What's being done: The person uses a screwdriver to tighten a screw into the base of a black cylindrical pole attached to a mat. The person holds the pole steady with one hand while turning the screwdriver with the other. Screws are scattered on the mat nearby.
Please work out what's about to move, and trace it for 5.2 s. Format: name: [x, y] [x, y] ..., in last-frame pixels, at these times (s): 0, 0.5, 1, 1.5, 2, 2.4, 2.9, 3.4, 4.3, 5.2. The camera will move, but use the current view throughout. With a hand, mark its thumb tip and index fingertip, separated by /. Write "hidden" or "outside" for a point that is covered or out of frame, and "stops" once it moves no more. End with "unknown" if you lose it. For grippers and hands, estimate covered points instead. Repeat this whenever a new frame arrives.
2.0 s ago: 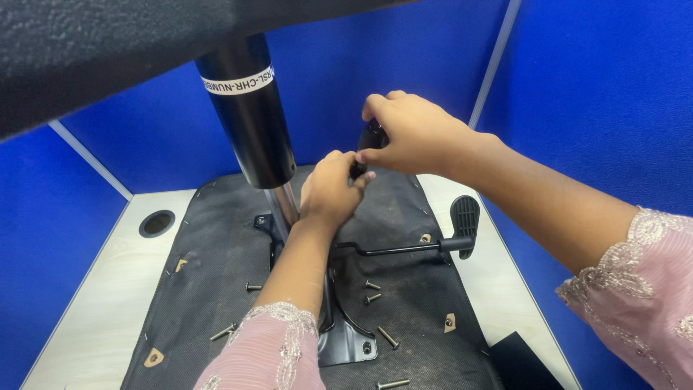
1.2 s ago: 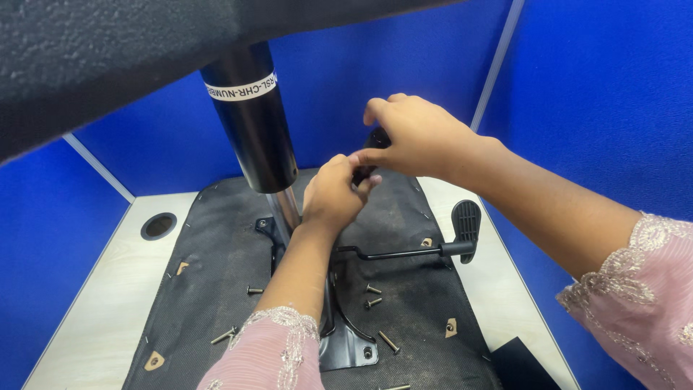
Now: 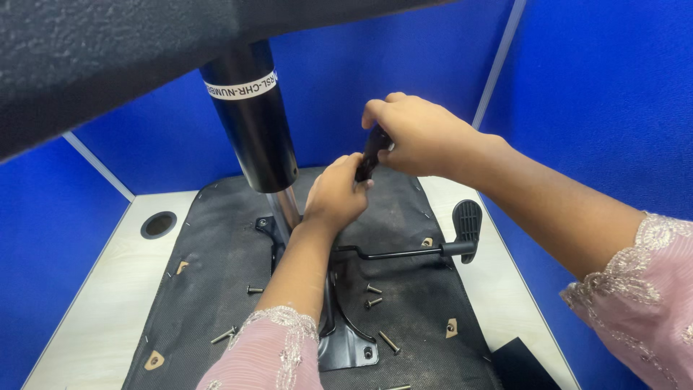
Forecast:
left hand: [372, 182]/[365, 162] [385, 187]/[369, 161] [387, 196]/[364, 173] [384, 187]/[360, 169] [375, 184]/[368, 169] [389, 195]/[366, 172] [384, 188]/[361, 167] [375, 181]/[368, 168] [388, 190]/[363, 178] [390, 195]/[359, 180]
right hand: [380, 156]/[373, 125] [378, 159]/[376, 131] [368, 159]/[394, 146] [354, 151]/[379, 118] [384, 161]/[374, 134] [369, 159]/[394, 143] [362, 158]/[394, 136] [376, 170]/[373, 128] [368, 152]/[406, 155] [371, 161]/[397, 152]

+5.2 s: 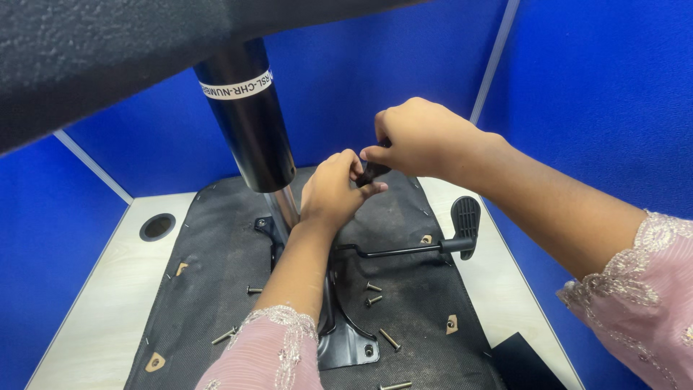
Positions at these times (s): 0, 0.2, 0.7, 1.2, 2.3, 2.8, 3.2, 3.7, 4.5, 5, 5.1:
left hand: [387, 192]/[355, 178] [385, 188]/[365, 171] [387, 184]/[354, 175] [377, 180]/[366, 160] [384, 187]/[362, 178] [372, 184]/[361, 167] [376, 191]/[360, 174] [381, 180]/[357, 168] [380, 180]/[353, 173] stops
right hand: [367, 159]/[393, 149] [365, 160]/[386, 147] [356, 162]/[381, 123] [375, 155]/[386, 133] [364, 143]/[406, 139] [373, 161]/[383, 123] [364, 149]/[391, 143] [357, 150]/[392, 140] [361, 142]/[394, 129] [368, 163]/[376, 120] [362, 153]/[391, 136]

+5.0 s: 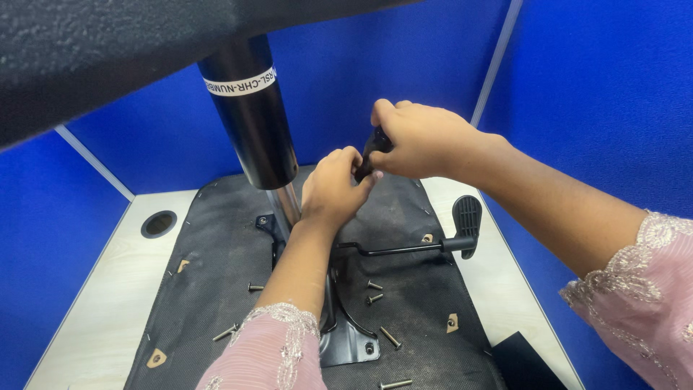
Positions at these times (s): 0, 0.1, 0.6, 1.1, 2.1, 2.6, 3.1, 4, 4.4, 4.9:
black-handled screwdriver: [366, 163] [367, 165] [363, 161] [369, 163] [366, 149] [424, 173] [420, 174] [373, 149] [369, 153] [369, 155]
left hand: [379, 176]/[358, 170] [382, 177]/[353, 171] [372, 178]/[358, 168] [362, 180]/[365, 165] [372, 162]/[350, 163] [361, 232]/[355, 203] [348, 225]/[359, 197] [349, 214]/[354, 198] stops
right hand: [372, 163]/[380, 120] [366, 152]/[395, 136] [363, 144]/[389, 119] [384, 148]/[382, 121] [369, 132]/[385, 110] [415, 147]/[436, 133] [405, 146]/[423, 134] [365, 114]/[383, 91] [355, 123]/[374, 96] [356, 125]/[372, 98]

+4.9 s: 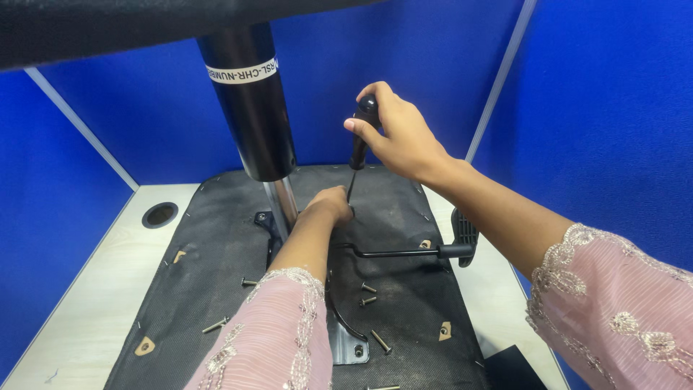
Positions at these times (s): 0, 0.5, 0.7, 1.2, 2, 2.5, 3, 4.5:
left hand: [340, 215]/[344, 197] [350, 183]/[346, 169] [351, 173]/[340, 147] [369, 168]/[354, 156] [359, 166]/[357, 153] [366, 171]/[354, 159] [362, 172]/[349, 165] [376, 179]/[359, 160]
right hand: [347, 125]/[364, 100] [337, 110]/[357, 108] [336, 99]/[359, 110] [332, 116]/[372, 110] [323, 121]/[372, 121] [351, 150]/[359, 132] [334, 120]/[354, 122] [349, 152]/[386, 139]

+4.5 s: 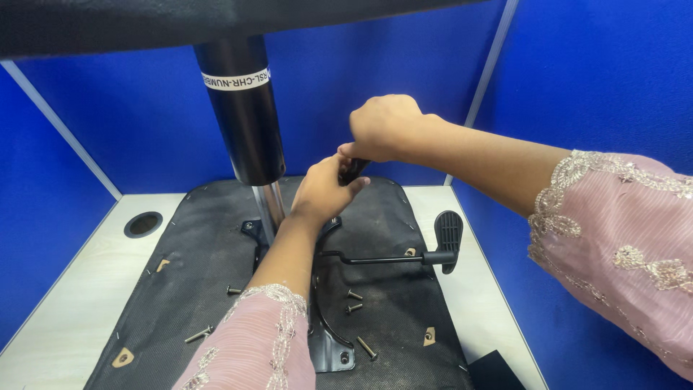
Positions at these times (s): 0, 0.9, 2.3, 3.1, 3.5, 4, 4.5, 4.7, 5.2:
left hand: [366, 182]/[350, 164] [357, 178]/[342, 168] [361, 181]/[348, 171] [360, 186]/[345, 176] [363, 183]/[351, 163] [352, 176]/[348, 163] [359, 179]/[340, 171] [351, 180]/[348, 169] [357, 181]/[343, 172]
right hand: [342, 155]/[377, 144] [329, 132]/[347, 123] [327, 142]/[350, 128] [357, 168]/[346, 140] [322, 149]/[352, 134] [357, 159]/[343, 149] [337, 137]/[364, 139] [352, 146]/[360, 133] [327, 126]/[359, 123]

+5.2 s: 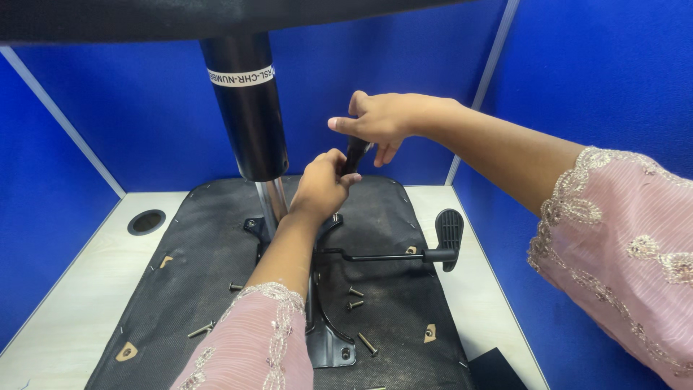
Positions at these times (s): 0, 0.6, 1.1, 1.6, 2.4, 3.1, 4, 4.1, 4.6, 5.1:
left hand: [359, 177]/[345, 168] [357, 177]/[351, 164] [363, 184]/[347, 175] [346, 184]/[348, 173] [358, 181]/[343, 174] [346, 177]/[341, 165] [358, 172]/[345, 169] [364, 172]/[343, 167] [355, 177]/[345, 165] [360, 172]/[347, 161]
right hand: [331, 120]/[362, 118] [364, 157]/[349, 153] [344, 145]/[362, 138] [327, 128]/[361, 134] [327, 125]/[351, 124] [344, 148]/[334, 140] [322, 124]/[363, 146] [329, 133]/[375, 145] [344, 162]/[346, 139] [339, 132]/[356, 129]

